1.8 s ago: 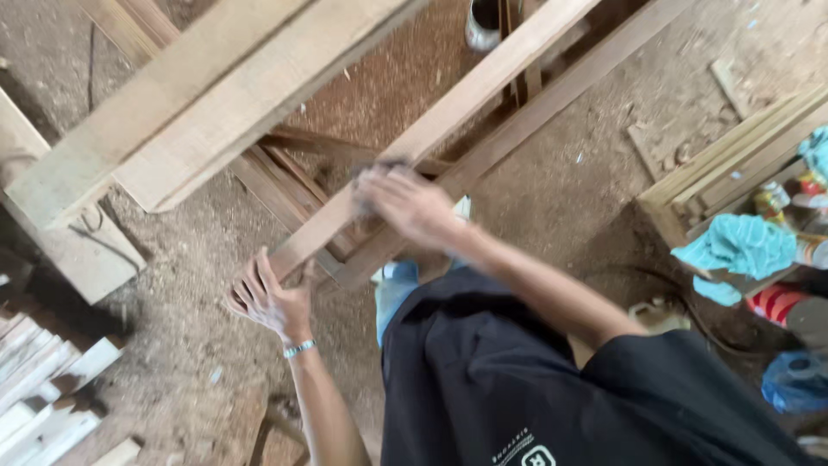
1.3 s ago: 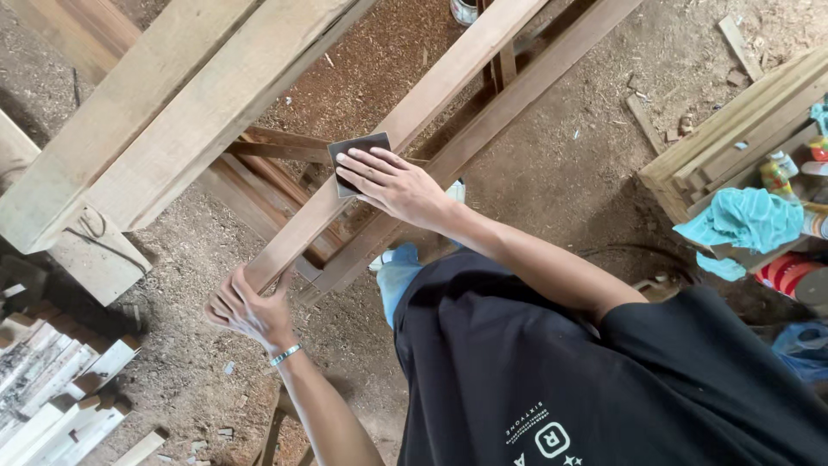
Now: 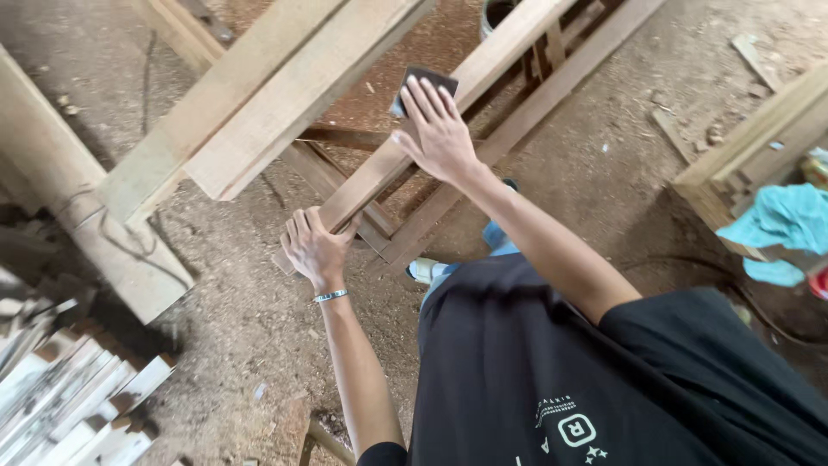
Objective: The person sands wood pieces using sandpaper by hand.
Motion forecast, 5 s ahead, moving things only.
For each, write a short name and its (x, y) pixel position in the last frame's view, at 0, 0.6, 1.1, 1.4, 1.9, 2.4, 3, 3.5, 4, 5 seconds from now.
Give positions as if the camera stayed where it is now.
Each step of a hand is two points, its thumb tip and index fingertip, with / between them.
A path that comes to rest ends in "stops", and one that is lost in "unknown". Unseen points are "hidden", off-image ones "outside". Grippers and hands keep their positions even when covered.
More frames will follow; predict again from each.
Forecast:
dark sandpaper piece: (426, 95) (441, 114) (440, 108) (394, 140) (445, 79) (352, 172) (377, 136) (437, 57) (524, 22) (461, 28)
long narrow wooden plank: (476, 75) (467, 79) (466, 75) (462, 78) (429, 108) (408, 117) (408, 122) (399, 114) (434, 114) (405, 122)
left hand: (361, 211)/(317, 217) (282, 255)/(287, 271) (238, 262)/(266, 282) (240, 261)/(264, 278) (233, 258)/(250, 271) (239, 255)/(261, 277) (258, 249)/(266, 265) (344, 159)/(339, 158) (352, 140)/(356, 161) (315, 151)/(318, 172)
right hand: (396, 132)/(407, 87) (416, 149)/(424, 114) (427, 136)/(417, 105) (382, 167)/(372, 137) (419, 99)/(418, 68) (345, 198)/(333, 165) (363, 156)/(359, 122) (418, 75)/(411, 44) (491, 45)/(495, 12) (434, 53)/(433, 19)

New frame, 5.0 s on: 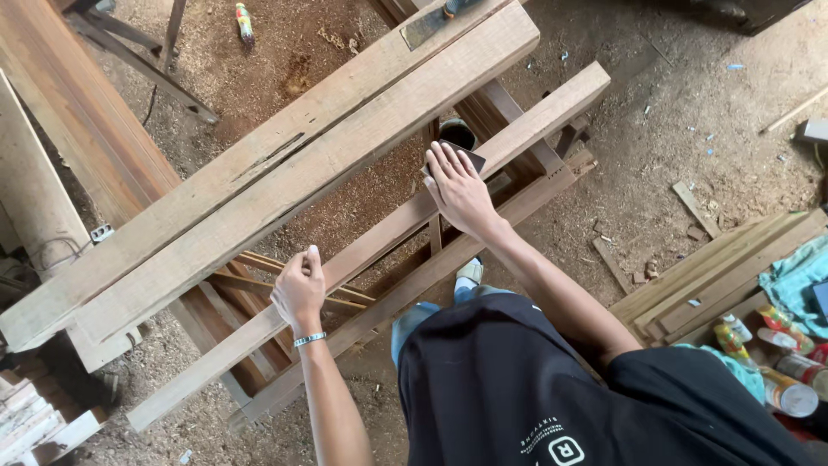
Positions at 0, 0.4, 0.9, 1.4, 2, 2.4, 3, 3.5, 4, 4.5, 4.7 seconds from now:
dark sandpaper piece: (454, 163) (452, 178) (470, 164) (486, 135) (493, 163) (559, 123) (565, 77) (607, 50) (606, 58) (610, 62) (613, 55)
long narrow wooden plank: (399, 227) (397, 221) (411, 215) (422, 201) (428, 204) (424, 207) (391, 203) (403, 203) (400, 222) (397, 220) (388, 223)
left hand: (313, 248)/(314, 262) (338, 252)/(328, 255) (352, 237)/(347, 245) (359, 233)/(354, 245) (357, 235)/(354, 243) (324, 229)/(344, 245) (291, 228)/(311, 246) (297, 224)/(311, 241) (309, 236)/(320, 248) stops
right hand: (428, 181)/(431, 151) (436, 193)/(433, 162) (448, 180)/(451, 150) (465, 143)/(471, 118) (477, 179)/(480, 149) (538, 135)/(544, 105) (542, 91)/(538, 63) (595, 28)/(590, 27) (599, 50)/(593, 44) (598, 58)/(599, 42) (594, 57)/(598, 37)

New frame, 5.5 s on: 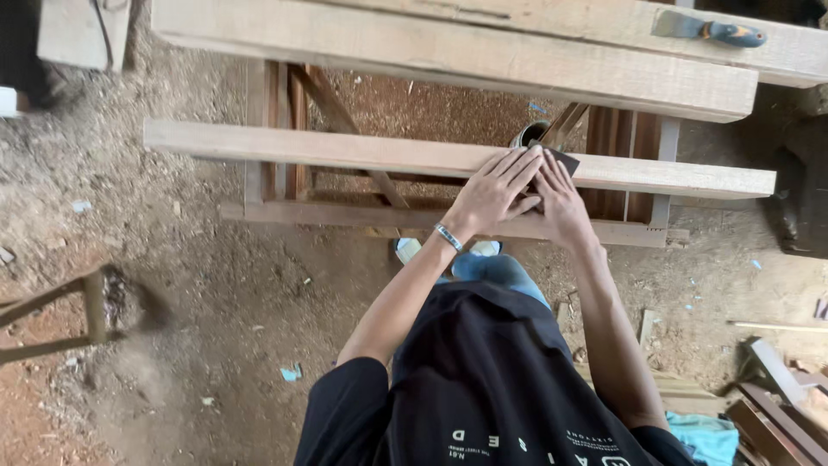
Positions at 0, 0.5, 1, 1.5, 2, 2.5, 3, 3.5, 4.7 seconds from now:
dark sandpaper piece: (554, 167) (534, 179) (559, 179) (690, 225) (721, 226) (761, 225) (775, 215) (737, 213) (489, 204)
long narrow wooden plank: (453, 159) (453, 159) (453, 159) (453, 159) (462, 200) (486, 191) (507, 192) (515, 196) (416, 202)
left hand: (537, 201)/(538, 153) (544, 190)/(522, 164) (588, 208)/(574, 154) (705, 252)/(706, 206) (714, 234)/(744, 211) (748, 232)/(786, 213) (757, 227)/(799, 205) (718, 225)/(756, 200) (516, 219)/(504, 198)
right hand: (533, 205)/(533, 160) (612, 213)/(614, 196) (770, 221)/(786, 205) (794, 215)/(776, 202) (765, 188)/(732, 185) (768, 184)/(745, 175) (779, 181)/(755, 170) (782, 175)/(751, 168) (628, 155)/(619, 143)

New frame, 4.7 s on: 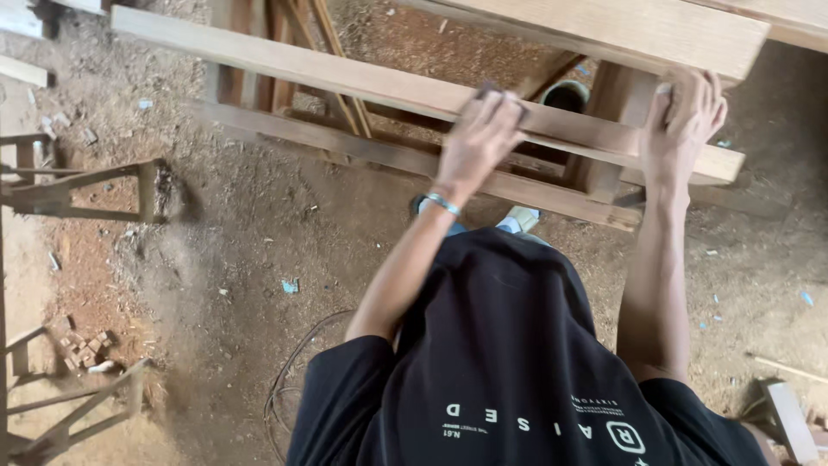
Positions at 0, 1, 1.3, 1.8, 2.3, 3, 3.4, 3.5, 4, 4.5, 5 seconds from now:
dark sandpaper piece: (497, 110) (399, 70) (441, 71) (515, 104) (699, 153) (739, 165) (775, 151) (775, 161) (784, 153) (787, 152) (775, 156)
long narrow wooden plank: (422, 93) (404, 76) (433, 76) (492, 89) (495, 92) (446, 90) (436, 80) (431, 74) (430, 73) (430, 83) (420, 70)
left hand: (521, 135)/(515, 107) (419, 91)/(414, 62) (467, 84)/(465, 59) (538, 114)/(533, 89) (713, 177)/(723, 147) (750, 194)/(768, 164) (783, 180)/(802, 151) (780, 193)/(802, 163) (791, 184)/(812, 152) stops
right hand: (668, 89)/(663, 73) (597, 87)/(587, 100) (600, 83)/(596, 109) (734, 171)/(772, 146) (786, 154)/(738, 148) (738, 160)/(705, 151) (744, 150)/(693, 143) (747, 151)/(694, 144) (748, 148)/(707, 138) (750, 152)/(713, 141) outside

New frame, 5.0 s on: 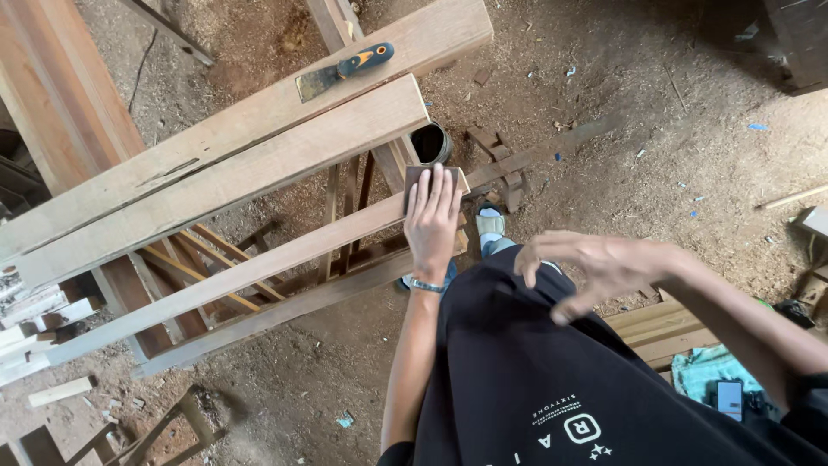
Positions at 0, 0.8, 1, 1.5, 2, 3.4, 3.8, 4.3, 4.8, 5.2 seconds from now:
dark sandpaper piece: (431, 190) (410, 182) (401, 175) (387, 191) (362, 212) (357, 203) (320, 214) (275, 239) (214, 284) (199, 289)
long narrow wooden plank: (279, 260) (279, 260) (279, 260) (279, 260) (279, 260) (255, 263) (253, 268) (231, 266) (222, 274) (222, 266)
left hand: (459, 193)/(447, 171) (436, 191)/(426, 171) (442, 179)/(432, 157) (423, 190)/(411, 173) (396, 216)/(382, 199) (387, 211)/(374, 192) (349, 209)/(337, 196) (302, 237)/(289, 221) (238, 284)/(228, 269) (222, 294)/(212, 278)
right hand: (558, 320)/(533, 282) (595, 315)/(518, 292) (608, 337)/(513, 290) (556, 325)/(475, 318) (538, 333)/(441, 334) (398, 161)/(388, 160) (400, 160)/(389, 162) (385, 169)/(389, 154) (238, 226)/(247, 213) (230, 219)/(257, 211)

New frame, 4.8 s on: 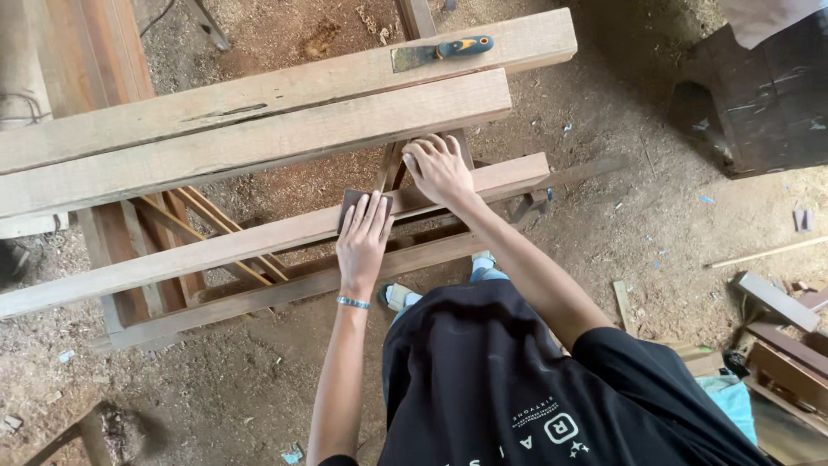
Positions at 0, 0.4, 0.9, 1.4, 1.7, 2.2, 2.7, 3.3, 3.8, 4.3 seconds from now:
dark sandpaper piece: (365, 212) (351, 212) (338, 205) (325, 206) (325, 233) (347, 219) (327, 215) (294, 195) (340, 194) (344, 192)
long narrow wooden plank: (292, 232) (284, 226) (292, 220) (276, 230) (276, 238) (293, 234) (285, 236) (279, 200) (317, 195) (345, 196)
left hand: (393, 217)/(387, 199) (376, 223)/(372, 202) (363, 213)/(359, 195) (355, 204)/(346, 187) (358, 236)/(344, 216) (377, 207)/(352, 197) (357, 204)/(335, 196) (326, 189)/(307, 175) (361, 205)/(351, 178) (364, 189)/(362, 172)
right hand: (411, 157)/(415, 150) (404, 149)/(419, 153) (416, 145)/(430, 145) (401, 159)/(414, 155) (389, 171)/(402, 172) (383, 178)/(405, 179) (364, 185)/(382, 186) (392, 156)/(404, 153) (403, 146)/(397, 151) (388, 161)/(389, 154)

